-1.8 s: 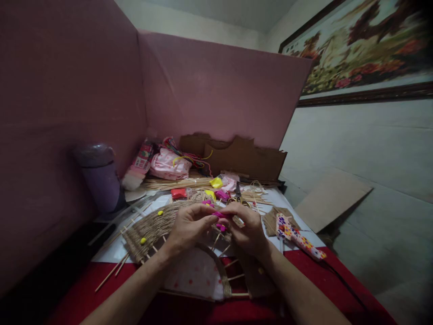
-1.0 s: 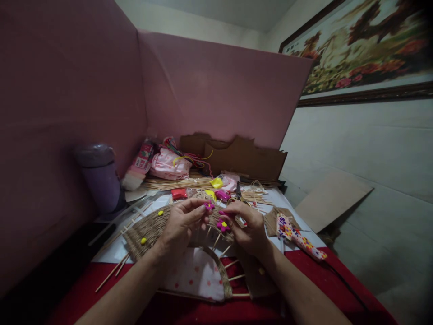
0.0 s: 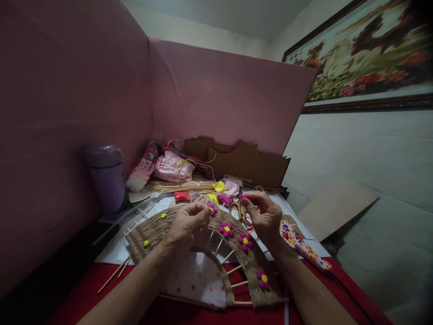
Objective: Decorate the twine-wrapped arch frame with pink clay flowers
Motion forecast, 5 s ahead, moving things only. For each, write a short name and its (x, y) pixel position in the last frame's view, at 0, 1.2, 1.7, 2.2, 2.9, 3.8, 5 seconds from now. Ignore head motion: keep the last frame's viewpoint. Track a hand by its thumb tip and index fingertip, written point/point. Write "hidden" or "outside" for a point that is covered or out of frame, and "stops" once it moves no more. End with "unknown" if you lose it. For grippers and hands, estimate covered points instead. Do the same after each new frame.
small lump of pink clay: (242, 197) (238, 203) stops
pink clay petal: (208, 209) (221, 226) (205, 203) (181, 211) (181, 221) stops
left hand: (213, 207)/(210, 215) (230, 232)/(226, 223) (210, 205)/(207, 199) (179, 213)/(182, 211) (180, 220)/(182, 222) (183, 220)/(180, 225) (178, 215)/(177, 200)
right hand: (243, 199)/(243, 198) (240, 206)/(238, 206) stops

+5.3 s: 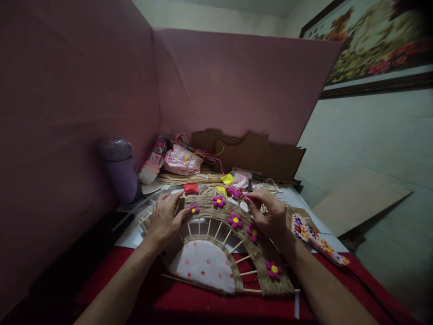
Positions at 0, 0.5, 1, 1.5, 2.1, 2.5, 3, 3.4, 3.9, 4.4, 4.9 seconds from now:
small lump of pink clay: (245, 195) (245, 195) (245, 195) (245, 195) (245, 195) (245, 195) (237, 206) (234, 208) (230, 212) (232, 213) (243, 199)
left hand: (188, 206)/(186, 193) (191, 208)/(190, 197) (193, 207)/(189, 198) (191, 208)/(188, 196) (187, 203)/(186, 195) (191, 213)/(199, 215) (194, 205)/(203, 198) (236, 212)/(235, 215) (227, 214)/(230, 216) (229, 214)/(232, 217) (218, 199)/(224, 202)
right hand: (248, 200)/(246, 200) (248, 200)/(246, 200) (247, 200)/(246, 200) (247, 200)/(246, 199) (247, 200)/(246, 200) (248, 200)/(246, 199) (239, 208)/(238, 199) (237, 210)/(233, 210) (234, 217)/(227, 213) (234, 217)/(229, 215) (243, 200)/(240, 198)

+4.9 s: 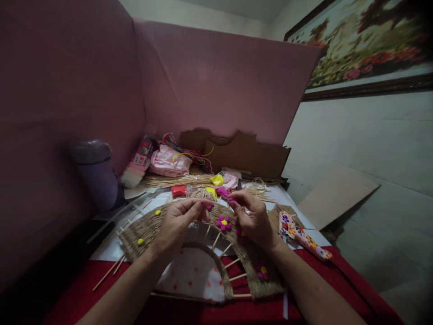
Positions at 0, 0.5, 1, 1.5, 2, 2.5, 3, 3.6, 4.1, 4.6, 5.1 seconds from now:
pink clay petal: (205, 204) (201, 206) (197, 200) (190, 198) (178, 219) (179, 218) (179, 218) (174, 220) stops
left hand: (205, 203)/(212, 205) (207, 209)/(207, 201) (200, 199)/(199, 210) (195, 197)/(193, 206) (180, 221)/(180, 222) (178, 219)/(180, 221) (179, 218)/(184, 216) (178, 195)/(180, 191) (177, 200)/(189, 198) (177, 200)/(189, 195) (177, 199)/(189, 195)
right hand: (232, 202)/(229, 200) (227, 204)/(226, 204) (233, 201)/(227, 200) (235, 202)/(228, 200) (235, 204)/(228, 203) (234, 206)/(226, 203) (234, 203)/(228, 204) (193, 236)/(190, 237) (184, 238)/(180, 221) (182, 238)/(179, 222) (183, 232)/(180, 218)

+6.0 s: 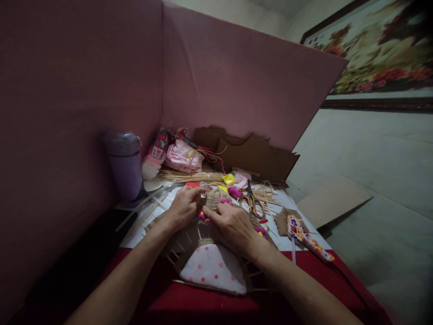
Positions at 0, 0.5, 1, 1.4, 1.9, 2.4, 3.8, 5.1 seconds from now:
right hand: (209, 220)/(204, 210) (202, 222)/(202, 215) (204, 224)/(200, 215) (214, 222)/(209, 209) (236, 216)/(227, 206) (230, 214)/(223, 207) (260, 215)/(249, 204) (265, 241)/(253, 230)

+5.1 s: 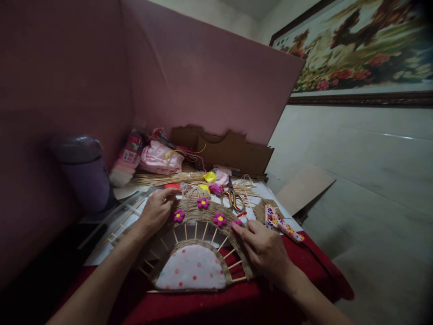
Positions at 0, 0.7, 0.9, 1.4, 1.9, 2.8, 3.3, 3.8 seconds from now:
left hand: (173, 199)/(182, 194) (175, 196)/(181, 193) (176, 196)/(181, 193) (175, 197)/(181, 194) (175, 196)/(182, 193) (174, 196)/(181, 193) (167, 188)/(171, 184) (127, 222)/(129, 215)
right hand: (242, 235)/(231, 226) (259, 209)/(252, 207) (254, 219)/(254, 228) (211, 219)/(204, 207) (207, 216)/(201, 206) (211, 217)/(205, 207) (228, 204)/(224, 204) (245, 204)/(250, 215)

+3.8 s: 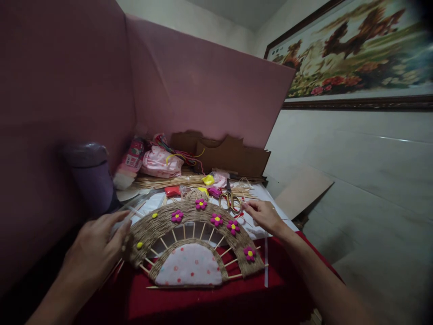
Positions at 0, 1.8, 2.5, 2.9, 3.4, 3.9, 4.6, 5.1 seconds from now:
twine-wrapped arch frame: (190, 237) (208, 226) stops
small lump of pink clay: hidden hidden hidden (216, 227) (194, 245) (194, 247) (192, 251) (190, 256)
left hand: (130, 221)/(132, 215) (192, 203)/(188, 187) (191, 203)/(187, 191) (195, 196)/(196, 198) (198, 239)/(194, 252) (196, 246)/(193, 253) (196, 248)/(191, 255) (199, 253)/(189, 256)
right hand: (241, 205)/(246, 216) (214, 225)/(211, 223) (213, 231)/(204, 228) (214, 224)/(213, 222) (198, 252)/(193, 243) (199, 249)/(194, 247) (198, 254)/(190, 252) (195, 260)/(188, 258)

